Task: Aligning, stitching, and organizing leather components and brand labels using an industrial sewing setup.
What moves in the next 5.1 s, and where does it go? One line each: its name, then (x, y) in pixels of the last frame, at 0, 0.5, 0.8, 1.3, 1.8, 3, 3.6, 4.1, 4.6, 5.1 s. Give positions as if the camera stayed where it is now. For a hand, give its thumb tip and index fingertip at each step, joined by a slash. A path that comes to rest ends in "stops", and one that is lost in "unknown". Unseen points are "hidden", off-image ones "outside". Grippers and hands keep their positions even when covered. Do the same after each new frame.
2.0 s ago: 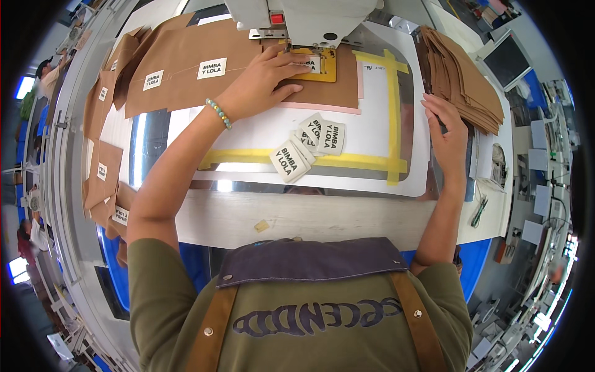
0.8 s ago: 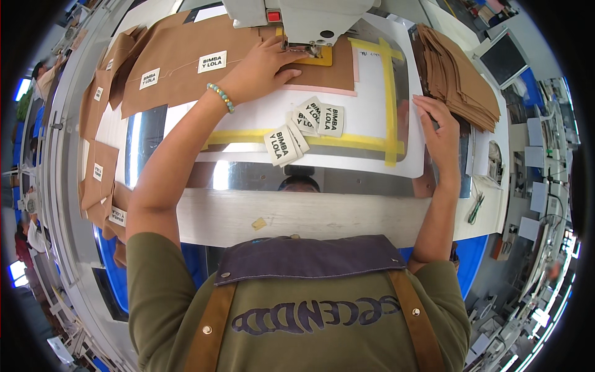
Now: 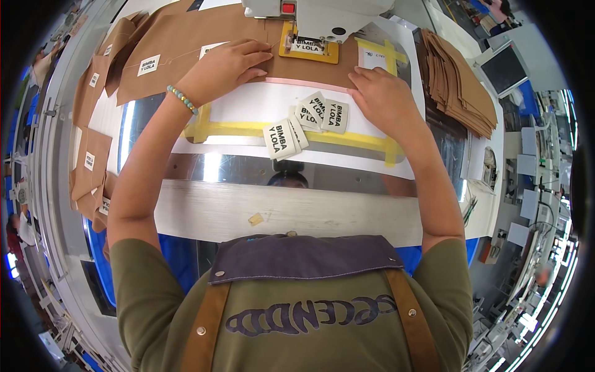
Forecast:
brown leather panel with label: (309, 61) (334, 73) (325, 80) (209, 54) (220, 51) (217, 55) stops
brown leather panel: hidden hidden hidden hidden (463, 78) (425, 59) (404, 74) (406, 80) (431, 73) (408, 85)
brown leather panel with label: (212, 50) (236, 64) (230, 78) (138, 72) stops
left hand: (260, 73)/(268, 53) (290, 80)/(299, 73) (280, 103)/(285, 97) (164, 91)/(173, 73) (230, 100)/(244, 78) (296, 110)/(314, 96) (347, 114)/(371, 90) (356, 122)/(372, 103) (383, 114)/(400, 97) (360, 120)/(361, 119)
right hand: (352, 91)/(358, 84) (368, 108)/(378, 104) (378, 112)/(374, 107) (402, 112)/(404, 105) (466, 97)/(466, 93) (441, 90)/(439, 82) (402, 124)/(394, 104) (416, 97)/(419, 88) (455, 89)/(442, 87) (442, 119)/(431, 114)

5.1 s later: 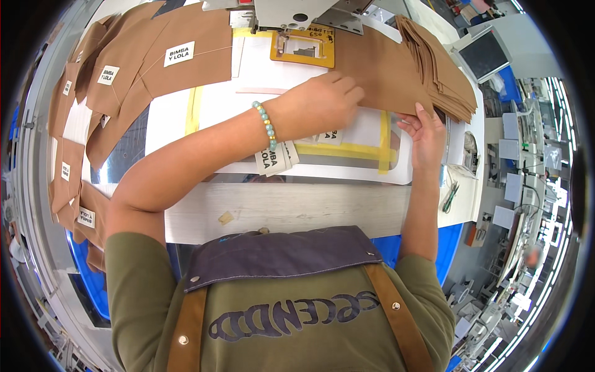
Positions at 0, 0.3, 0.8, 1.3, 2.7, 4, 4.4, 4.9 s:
brown leather panel: (381, 71) (351, 69) (296, 66) (295, 67) (297, 68) (292, 59) stops
white Bimba y Lola label: (309, 117) (309, 117) (309, 117) (309, 117) (309, 117) (286, 106) (290, 84) (299, 49)
left hand: (331, 109)/(332, 108) (299, 98)/(302, 96) (236, 101)/(250, 77) (241, 116)/(248, 83) (236, 113)/(241, 85) (288, 108)/(291, 103) (276, 97)/(277, 75) (274, 80)/(285, 55)
right hand: (418, 105)/(407, 100) (392, 102)/(388, 97) (348, 113)/(352, 87) (347, 125)/(348, 91) (345, 124)/(348, 93) (311, 86)/(310, 80) (308, 75)/(302, 69) (311, 42)/(305, 39)

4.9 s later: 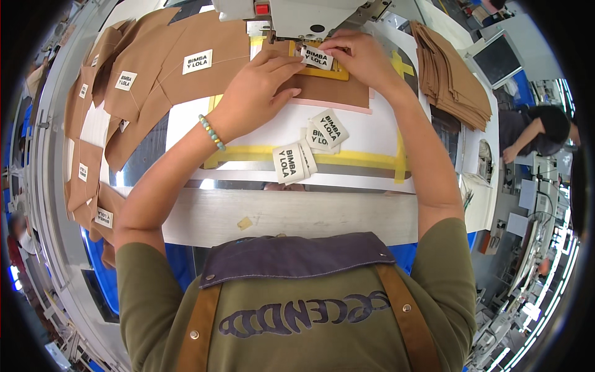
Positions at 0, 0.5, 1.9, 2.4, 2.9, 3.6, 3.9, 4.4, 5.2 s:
brown leather panel: (318, 80) (318, 80) (314, 75) (311, 66) (317, 62) (302, 69) (299, 72) (301, 76) (299, 62)
white Bimba y Lola label: (317, 59) (320, 61) (314, 59) (313, 51) (321, 47) (302, 54) (298, 56) (300, 56) (295, 45)
left hand: (293, 89)/(304, 64) (300, 86)/(311, 62) (280, 90)/(290, 60) (266, 86)/(278, 56) (269, 86)/(281, 57) (286, 86)/(294, 60) (288, 85)/(299, 62) (291, 84)/(301, 64) (279, 70)/(285, 46)
right hand: (329, 50)/(323, 47) (329, 55)/(323, 53) (335, 73)/(310, 65) (333, 65)/(311, 55) (360, 95)/(345, 73) (412, 121)/(408, 110) (411, 119)/(408, 109) (412, 119)/(408, 110) (403, 121)/(399, 111)

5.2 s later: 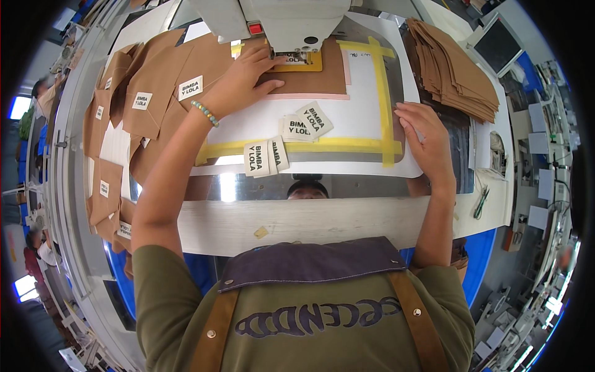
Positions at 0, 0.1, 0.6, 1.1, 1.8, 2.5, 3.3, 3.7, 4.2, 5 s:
brown leather panel with label: (193, 84) (193, 84) (193, 84) (193, 84) (193, 84) (193, 84) (133, 151) (133, 156) (145, 144) (140, 120)
brown leather panel: (299, 74) (300, 74) (294, 73) (319, 78) (215, 94) stops
white Bimba y Lola label: (293, 59) (293, 59) (293, 59) (317, 70) (217, 97) stops
brown leather panel with label: (143, 100) (143, 100) (143, 100) (143, 100) (143, 116) (141, 157) (147, 193) (159, 189) (125, 178) (113, 179)
left hand: (280, 84)/(283, 60) (274, 85)/(276, 57) (247, 94)/(256, 62) (271, 89)/(278, 73) (162, 102)/(156, 85) (142, 132)/(130, 150) (119, 195)/(110, 213) (117, 236)/(108, 239) (133, 170)/(124, 158) (161, 121)/(154, 108)
right hand: (405, 122)/(400, 112) (401, 124)/(396, 113) (355, 106)/(349, 87) (362, 108)/(366, 93) (466, 289)/(460, 260) outside (454, 229)/(430, 191) (445, 241)/(418, 204) (433, 244)/(409, 213) (418, 247)/(384, 221)

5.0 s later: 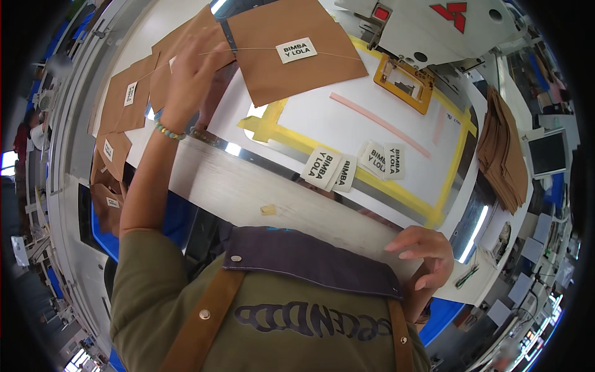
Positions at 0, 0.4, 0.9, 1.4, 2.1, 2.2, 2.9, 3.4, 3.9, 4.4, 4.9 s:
brown leather panel: (294, 50) (302, 40) stops
brown leather panel: hidden hidden hidden hidden (513, 147) (513, 145) (455, 123) (410, 107) (399, 106) (404, 109) (426, 122)
white Bimba y Lola label: (296, 50) (301, 37) stops
left hand: (220, 50)/(217, 32) (274, 52)/(279, 16) (323, 180)/(359, 122) (370, 177)/(407, 130) (354, 198)/(395, 167) (349, 204)/(394, 172) (396, 137)/(426, 130) (350, 103)/(364, 98) (339, 108)/(354, 102) (351, 113)/(363, 109) (368, 128)/(381, 124)
right hand: (416, 293)/(399, 257) (416, 292)/(397, 251) (404, 205)/(414, 176) (392, 173)/(395, 153) (508, 167)/(511, 161) (510, 165)/(512, 161) (414, 149)/(414, 137) (409, 168)/(426, 141) (403, 164)/(422, 135) (428, 167)/(439, 147) (455, 172)/(458, 158)

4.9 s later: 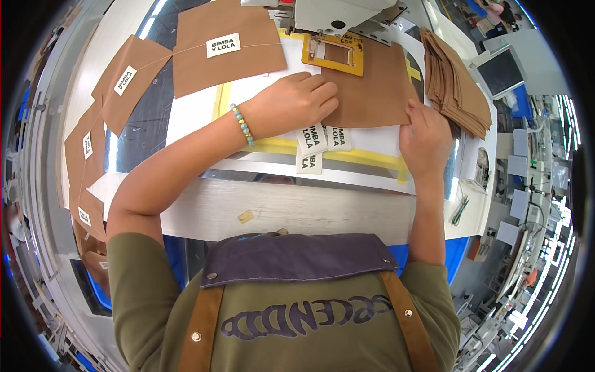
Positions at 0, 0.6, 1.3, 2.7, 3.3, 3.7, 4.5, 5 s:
brown leather panel: (224, 46) (224, 46) (224, 46) (229, 28) (229, 27) (228, 42) stops
brown leather panel: (366, 84) (364, 79) (377, 78) (325, 71) stops
left hand: (312, 108)/(323, 100) (313, 100)/(321, 96) (333, 101)/(335, 98) (189, 62)/(193, 54) (217, 76)/(224, 56) (266, 108)/(280, 70) (267, 106)/(286, 71) (257, 101)/(272, 64)
right hand: (411, 120)/(410, 107) (405, 116)/(402, 105) (413, 121)/(412, 107) (364, 130)/(370, 99) (381, 136)/(387, 103) (364, 132)/(373, 94) (380, 132)/(383, 97) (367, 130)/(373, 97)

